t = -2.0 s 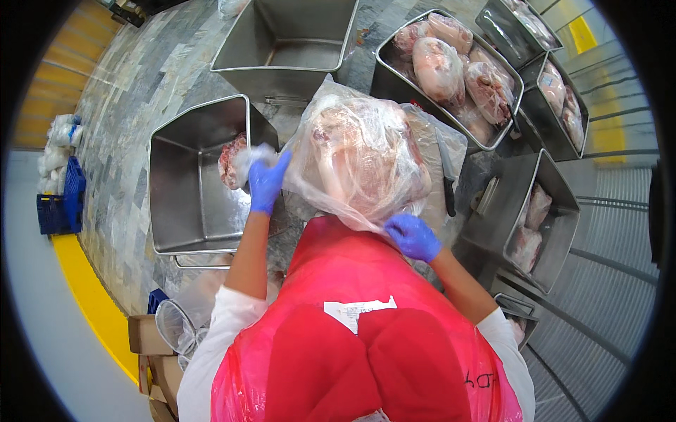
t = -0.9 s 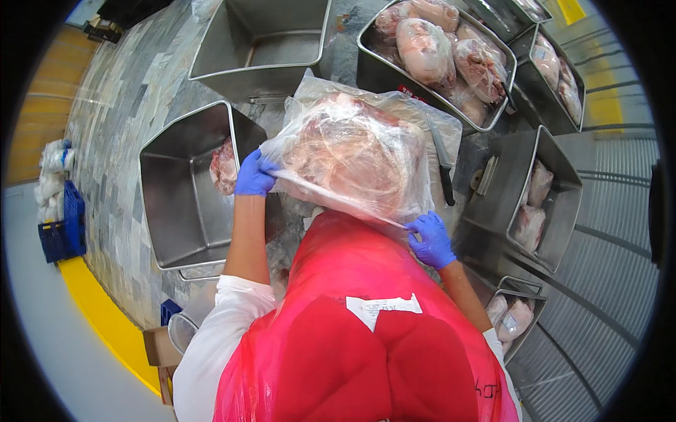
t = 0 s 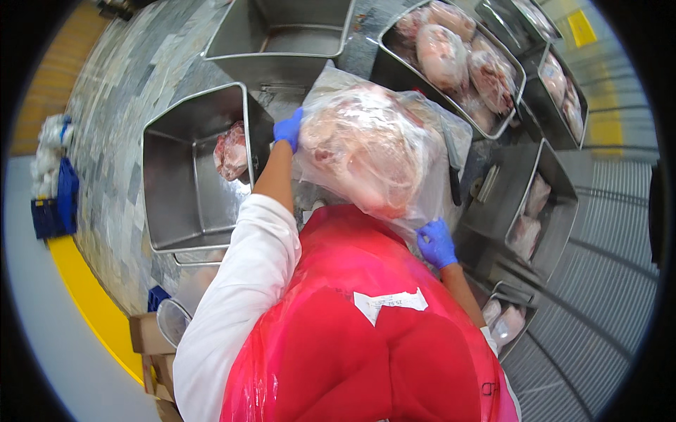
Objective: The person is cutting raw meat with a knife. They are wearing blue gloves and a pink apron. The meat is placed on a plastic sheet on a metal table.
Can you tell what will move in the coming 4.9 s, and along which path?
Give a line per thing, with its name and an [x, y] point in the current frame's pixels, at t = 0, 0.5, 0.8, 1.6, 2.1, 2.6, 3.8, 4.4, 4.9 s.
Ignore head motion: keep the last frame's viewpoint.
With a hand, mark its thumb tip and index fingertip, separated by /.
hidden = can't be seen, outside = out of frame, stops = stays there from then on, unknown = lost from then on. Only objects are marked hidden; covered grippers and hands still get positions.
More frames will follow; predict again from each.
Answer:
large raw pork leg: [364, 150] [367, 149] [369, 151] [373, 166] [390, 127] [380, 136] [395, 141] [392, 146] [357, 149]
clear plastic meat wrap: [367, 164] [361, 156] [365, 154] [355, 167] [349, 149] [321, 163] [379, 154] [381, 151] [347, 151]
left hand: [303, 111]/[302, 116] [305, 191]/[306, 186] [305, 183]/[314, 175] [311, 124]/[314, 115] [267, 164]/[278, 161] [208, 183]/[225, 176] [346, 155]/[337, 157] [327, 146]/[335, 151] [293, 127]/[309, 138]
right hand: [419, 235]/[419, 232] [435, 168]/[426, 173] [438, 167]/[431, 169] [412, 198]/[402, 198] [425, 172]/[424, 180] [415, 196]/[410, 196] [405, 145]/[408, 128] [421, 167]/[443, 162] [397, 158]/[390, 162]

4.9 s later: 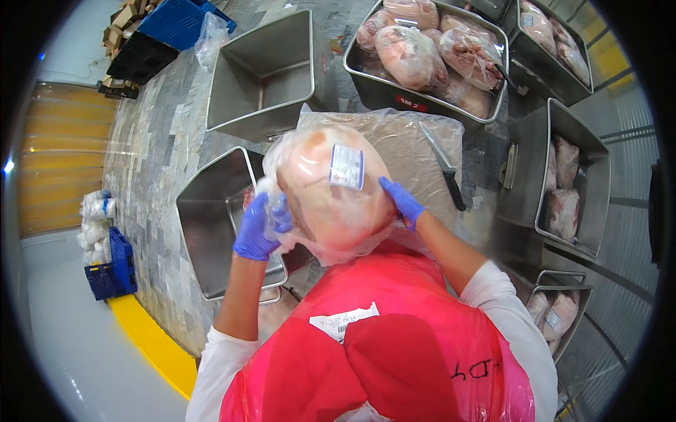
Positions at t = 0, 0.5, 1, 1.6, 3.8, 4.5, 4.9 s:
large raw pork leg: [333, 188] [364, 158] [362, 159] [367, 162] [351, 173] [357, 166] [370, 163]
clear plastic meat wrap: [325, 192] [288, 197] [302, 209] [358, 177] [333, 197] [354, 190] [366, 190]
left hand: [266, 191]/[281, 196] [158, 258]/[169, 249] [192, 262]/[194, 252] [305, 168]/[303, 163] [287, 225]/[296, 218] [360, 213]/[370, 215] [317, 237]/[324, 235]
right hand: [380, 181]/[383, 184] [420, 145]/[418, 142] [388, 216]/[391, 212] [423, 181]/[432, 165] [360, 171]/[358, 155] [372, 232]/[364, 212] [410, 154]/[425, 130]

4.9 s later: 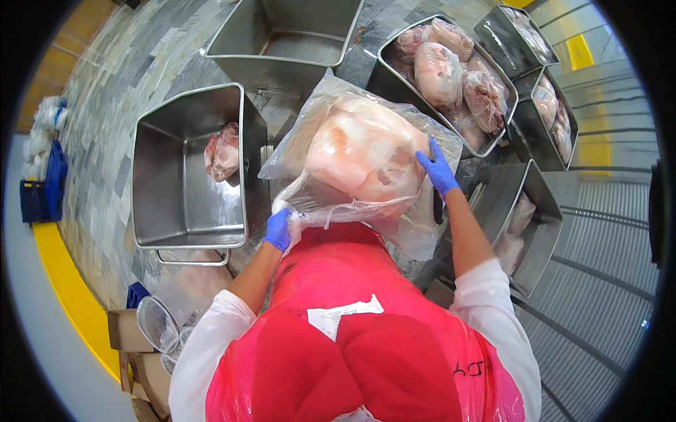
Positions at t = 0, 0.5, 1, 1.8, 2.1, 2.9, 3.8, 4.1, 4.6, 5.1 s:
large raw pork leg: [367, 150] [352, 158] [352, 147] [379, 144] [366, 145] [368, 143] [370, 150] [370, 150] [370, 150] [376, 153]
clear plastic meat wrap: [351, 174] [341, 171] [350, 139] [263, 167] [273, 181] [349, 153] [339, 168] [359, 168] [360, 154] [364, 164]
left hand: [287, 208]/[293, 208] [306, 165]/[307, 157] [321, 109]/[315, 103] [118, 186]/[107, 168] [141, 205]/[138, 191] [330, 120]/[332, 103] [294, 159]/[298, 160] [341, 188]/[344, 185] [326, 173]/[332, 171] [319, 169]/[325, 170]
right hand: [415, 154]/[431, 139] [388, 183]/[414, 167] [402, 161]/[382, 175] [378, 171]/[384, 150] [397, 122]/[406, 115] [397, 124]/[403, 126] [404, 199]/[414, 186] [363, 117]/[370, 111] [335, 57]/[333, 38] [412, 214]/[427, 185]

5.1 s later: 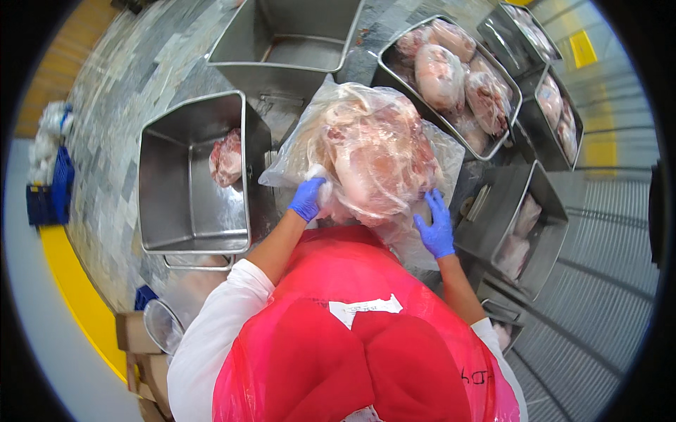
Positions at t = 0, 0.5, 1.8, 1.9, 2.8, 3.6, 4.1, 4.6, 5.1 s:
large raw pork leg: [378, 158] [362, 157] [381, 158] [376, 155] [350, 155] [363, 160] [441, 164] [394, 161] [343, 160]
clear plastic meat wrap: [368, 169] [356, 167] [338, 139] [330, 136] [305, 145] [332, 157] [344, 141] [294, 134] [199, 162]
left hand: [322, 175]/[328, 175] [313, 162]/[326, 159] [260, 61]/[259, 56] [246, 64]/[243, 56] [237, 122]/[246, 116] [311, 126]/[324, 130] [277, 101]/[277, 107] [179, 98]/[179, 88] [84, 166]/[85, 153]
right hand: [415, 219]/[430, 190] [406, 170]/[420, 165] [405, 173]/[406, 167] [400, 174]/[404, 166] [410, 190]/[430, 181] [415, 177]/[411, 169] [469, 170]/[454, 160] [425, 182]/[403, 177] [381, 195]/[395, 163]

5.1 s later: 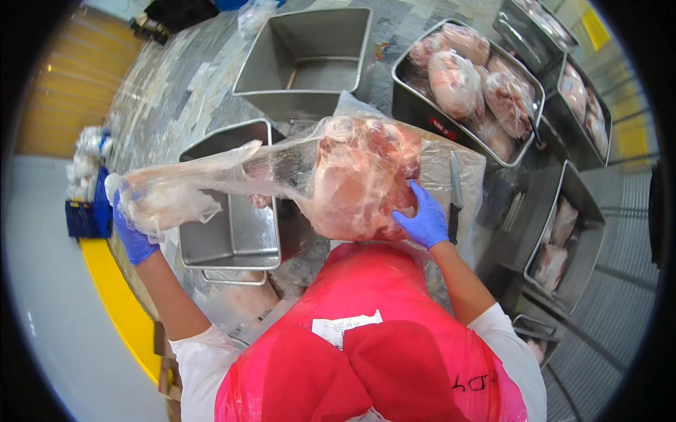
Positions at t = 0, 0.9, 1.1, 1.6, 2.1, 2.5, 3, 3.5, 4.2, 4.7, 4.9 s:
clear plastic meat wrap: [227, 185] [357, 204] [359, 205] [366, 196] [376, 201] [375, 190] [362, 196] [338, 190] [350, 188] [364, 207] [366, 214]
left hand: [124, 187]/[125, 176] [329, 179]/[319, 158] [330, 170]/[325, 156] [324, 154]/[314, 148] [312, 156]/[302, 154] [291, 153]/[285, 151] [306, 179]/[307, 170] [307, 158]/[302, 144] [279, 144]/[279, 137] [314, 213]/[314, 207] [304, 219]/[301, 212]
right hand: [400, 214]/[415, 181] [448, 239]/[451, 237] [443, 241]/[446, 234] [430, 185]/[429, 184] [480, 216]/[480, 216] [492, 213]/[492, 212] [381, 175]/[381, 170] [382, 181]/[382, 181] [458, 177]/[473, 161] [421, 225]/[430, 220] [440, 238]/[447, 231]

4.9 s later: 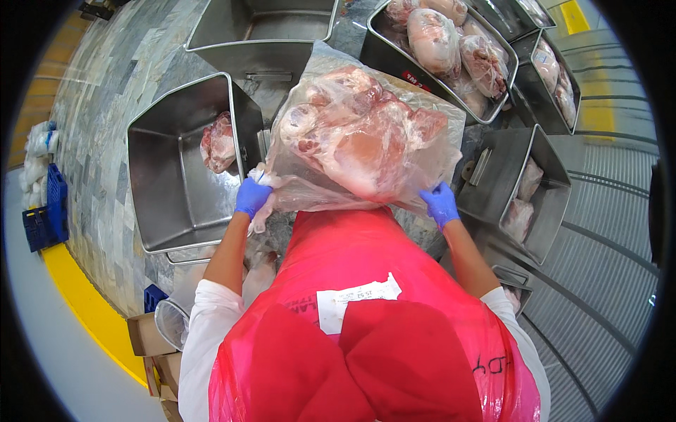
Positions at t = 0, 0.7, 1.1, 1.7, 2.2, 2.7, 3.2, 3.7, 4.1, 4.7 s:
large raw pork leg: [359, 135] [355, 132] [362, 134] [378, 132] [361, 137] [355, 140] [359, 138] [351, 139] [342, 139] [355, 127]
clear plastic meat wrap: [343, 169] [336, 156] [338, 157] [336, 141] [340, 160] [335, 160] [338, 155] [337, 153] [329, 148] [341, 143]
black-handled knife: [444, 175] [444, 175] [444, 175] [444, 175] [444, 175] [444, 175] [444, 175] [436, 148] [454, 150] [453, 150]
left hand: [275, 181]/[269, 174] [288, 158]/[300, 153] [294, 169]/[303, 164] [267, 91]/[276, 93] [282, 194]/[286, 190] [288, 165]/[293, 160] [301, 163]/[296, 154] [288, 167]/[294, 161] [283, 160]/[295, 160] [291, 137]/[309, 137]
right hand: [422, 191]/[427, 183] [413, 171]/[412, 168] [417, 156]/[411, 149] [419, 142]/[418, 136] [429, 142]/[426, 142] [404, 171]/[398, 176] [374, 209]/[383, 212] [423, 175]/[434, 172] [436, 169]/[447, 164] [396, 129]/[391, 133]

